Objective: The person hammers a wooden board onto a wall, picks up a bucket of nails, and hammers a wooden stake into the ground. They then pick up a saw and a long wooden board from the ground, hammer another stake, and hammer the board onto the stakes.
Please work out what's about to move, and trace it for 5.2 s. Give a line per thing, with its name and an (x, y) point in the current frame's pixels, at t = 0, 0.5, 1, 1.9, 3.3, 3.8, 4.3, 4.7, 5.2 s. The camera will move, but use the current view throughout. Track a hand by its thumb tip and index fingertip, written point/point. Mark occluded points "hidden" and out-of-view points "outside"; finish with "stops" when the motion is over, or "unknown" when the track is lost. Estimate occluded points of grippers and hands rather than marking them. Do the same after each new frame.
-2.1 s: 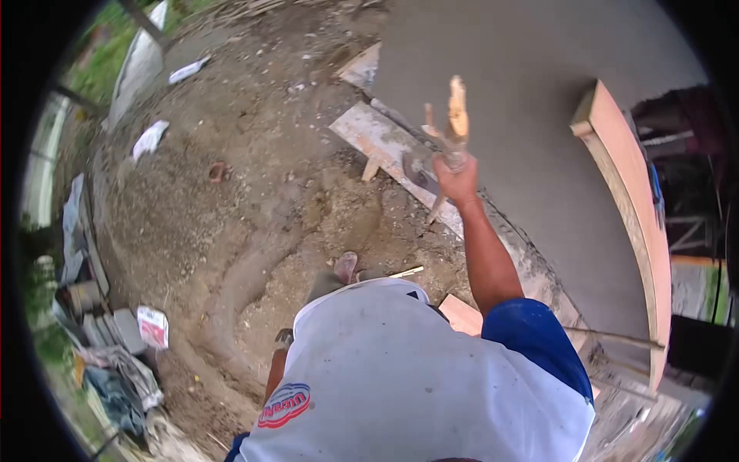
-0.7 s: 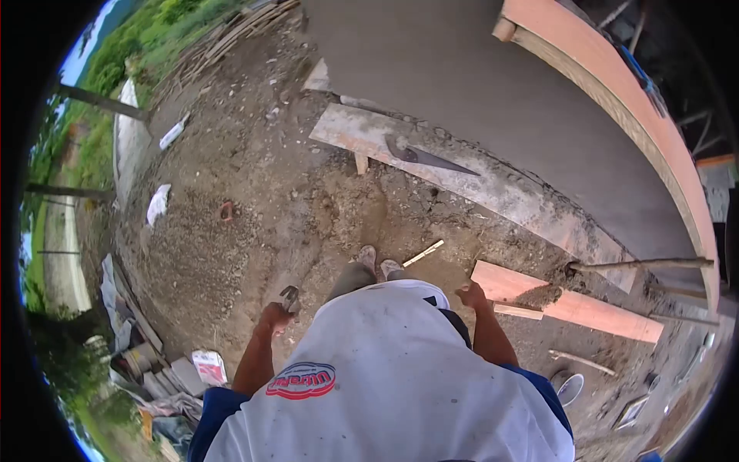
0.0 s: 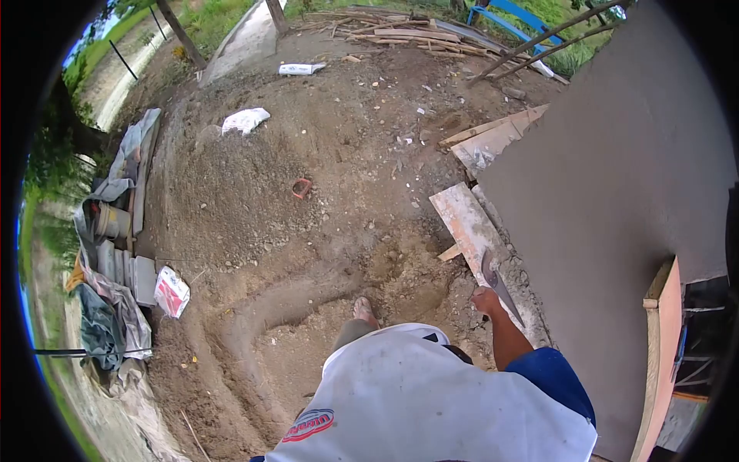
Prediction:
claw hammer with wooden handle: (308, 281) (274, 205) (331, 100) (358, 23) (387, 20) (415, 9) (437, 2) (444, 14) (459, 12)
left hand: (324, 399)/(320, 403) (285, 196)/(285, 202) (341, 102)/(338, 104) (367, 22)/(362, 24) (392, 21)/(390, 21) (414, 14)/(412, 13) (440, 4)/(438, 4) (443, 13)/(440, 13) (461, 12)/(458, 12)
right hand: (474, 299)/(476, 298) (437, 192)/(440, 197) (447, 113)/(449, 118) (449, 82)/(452, 84) (463, 38)/(464, 39) (472, 22)/(472, 25) (490, 42)/(492, 44) (497, 45)/(499, 47) (507, 22)/(508, 24)

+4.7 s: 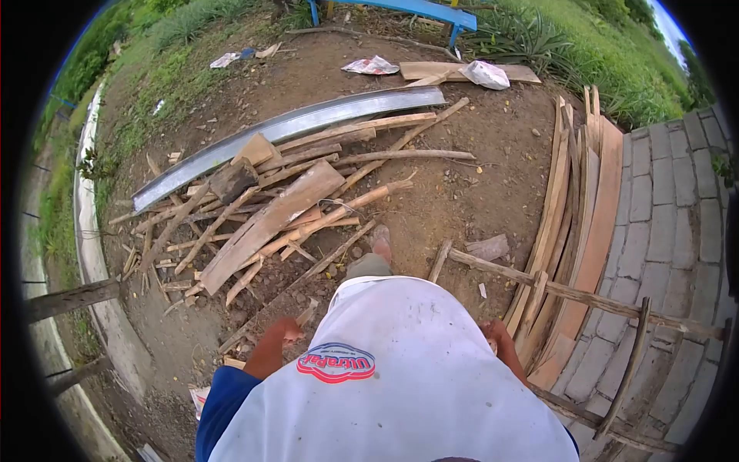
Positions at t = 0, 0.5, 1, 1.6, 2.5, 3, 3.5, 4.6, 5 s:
claw hammer with wooden handle: (300, 321) (320, 247) (382, 265) (453, 221) (445, 218) (441, 222) (444, 225) (488, 246) (475, 276)
wide weathered wooden plank: (271, 222) (271, 222) (271, 222) (271, 222) (285, 213) (297, 234) (279, 249) stops
long round wooden pole with bark: hidden hidden hidden hidden (256, 207) (256, 207) (272, 207) (349, 143) (345, 187)
left hand: (302, 336)/(295, 338) (330, 262)/(324, 272) (400, 262)/(402, 276) (476, 212)/(479, 223) (458, 209)/(455, 221) (454, 215)/(448, 225) (457, 218)/(453, 227) (492, 233)/(494, 237) (483, 263)/(485, 266)
right hand: (477, 331)/(482, 328) (482, 177)/(485, 180) (453, 120)/(456, 121) (412, 109)/(415, 110) (338, 181)/(340, 180) (348, 219)/(347, 218) (325, 206)/(321, 199) (372, 116)/(382, 121) (418, 139)/(419, 134)

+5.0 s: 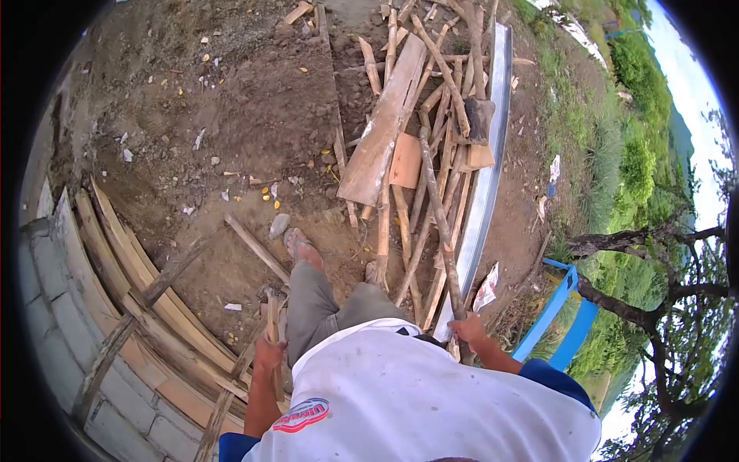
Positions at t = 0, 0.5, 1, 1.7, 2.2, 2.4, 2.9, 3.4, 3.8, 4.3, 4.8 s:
claw hammer with wooden handle: (273, 326) (185, 266) (140, 274) (77, 148) (89, 105) (119, 93) hidden hidden (123, 127) hidden hidden
long round wooden pole with bark: (443, 231) (339, 117) (170, 77) (157, 84) (185, 93) (190, 95) (191, 101) (195, 104) (193, 101) (203, 99) (202, 101)
left hand: (286, 342)/(280, 342) (198, 290)/(195, 290) (150, 280)/(152, 288) (78, 151)/(81, 155) (95, 104)/(94, 108) (112, 110)/(115, 112) (73, 97)/(72, 99) unknown
right hand: (450, 324)/(454, 327) (397, 285)/(408, 277) (201, 93)/(205, 91) (165, 67)/(170, 61) (158, 66)/(159, 62) (159, 61)/(159, 56) (173, 74)/(175, 67) (184, 66)/(186, 60) (165, 62)/(168, 56) (166, 49)/(171, 41) (182, 61)/(196, 51)

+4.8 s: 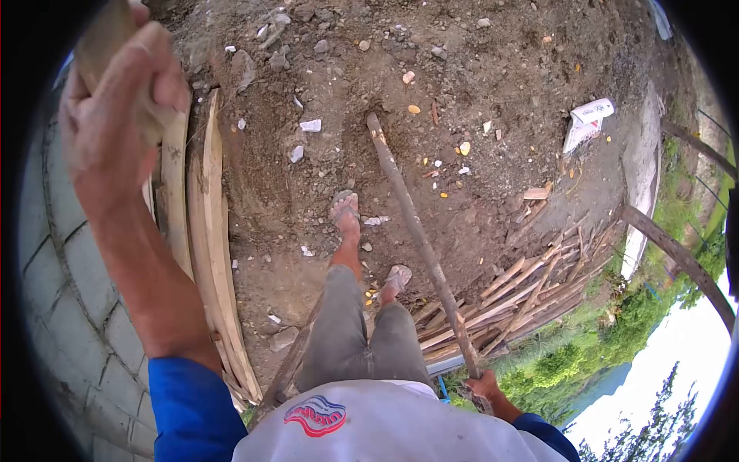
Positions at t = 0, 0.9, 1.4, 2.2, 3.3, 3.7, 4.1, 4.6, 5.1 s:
claw hammer with wooden handle: (104, 40) (152, 95) (111, 91) hidden (328, 146) (162, 143) (131, 203) hidden hidden
long round wooden pole with bark: (424, 246) (425, 243) (429, 243) (431, 248) (423, 247) (489, 245) outside hidden hidden
left hand: (143, 48)/(160, 14) (298, 96)/(285, 83) (184, 149)/(175, 127) (103, 36)/(112, 25) (341, 206)/(335, 203) (175, 215)/(171, 225) (151, 261)/(140, 273) (61, 148)/(37, 194) unknown
right hand: (464, 383)/(473, 382) (469, 383)/(476, 382) (471, 377)/(476, 380) (473, 381)/(478, 381) (466, 373)/(467, 377) (543, 386)/(551, 367) (638, 80)/(629, 76) unknown

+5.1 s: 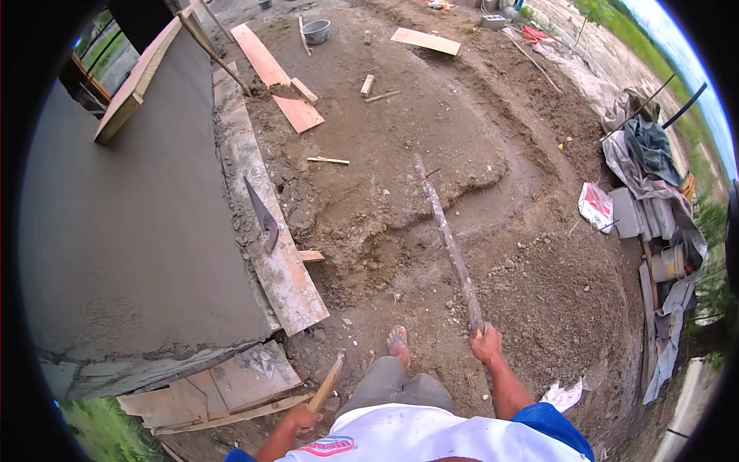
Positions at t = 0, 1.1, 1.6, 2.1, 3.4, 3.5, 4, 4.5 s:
claw hammer with wooden handle: (324, 389) (300, 107) (302, 71) (306, 63) (318, 72) (320, 70) (321, 63) (323, 58)
long round wooden pole with bark: (449, 243) (366, 98) (345, 78) stops
short rectangular wooden block: (367, 84) (367, 84) (367, 84) (367, 84) (341, 93) stops
left hand: (321, 417)/(314, 422) (300, 109)/(297, 112) (301, 72)/(297, 74) (305, 60)/(303, 62) (316, 70)/(314, 72) (315, 68)/(314, 71) (310, 58)/(311, 59) (314, 53)/(315, 55)
right hand: (476, 338)/(483, 330) (390, 95)/(399, 94) (408, 97)/(417, 101) (366, 71)/(373, 74) (343, 76)/(345, 76) stops

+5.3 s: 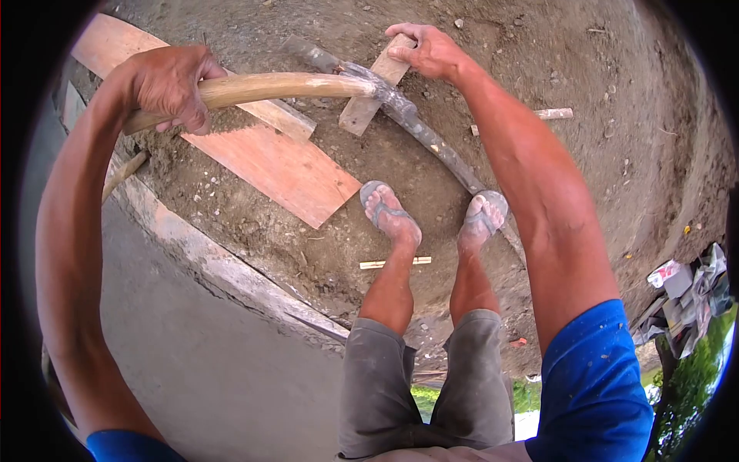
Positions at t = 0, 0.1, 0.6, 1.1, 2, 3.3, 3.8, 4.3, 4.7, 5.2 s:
claw hammer with wooden handle: (277, 87) (278, 87) (269, 102) (278, 103) (266, 74) (280, 95) (290, 116) (264, 85) (264, 179) (387, 231)
short rectangular wooden block: (378, 84) (378, 85) (378, 84) (377, 87) (375, 87) (364, 73) stops
left hand: (191, 132)/(207, 111) (191, 139)/(208, 114) (196, 147)/(217, 123) (193, 145)/(198, 126) (182, 57)/(199, 51) (193, 99)/(209, 87) (227, 132)/(210, 129) (111, 53)/(143, 78) (214, 213)/(210, 247) (385, 255)/(379, 251)
right hand: (386, 53)/(385, 36) (387, 51)/(388, 33) (385, 53)/(385, 35) (394, 53)/(399, 36) (383, 63)/(403, 39) (380, 74)/(397, 64) (387, 97)/(389, 89) (396, 79)/(403, 79) (397, 89)/(403, 76) (395, 161)/(399, 149)

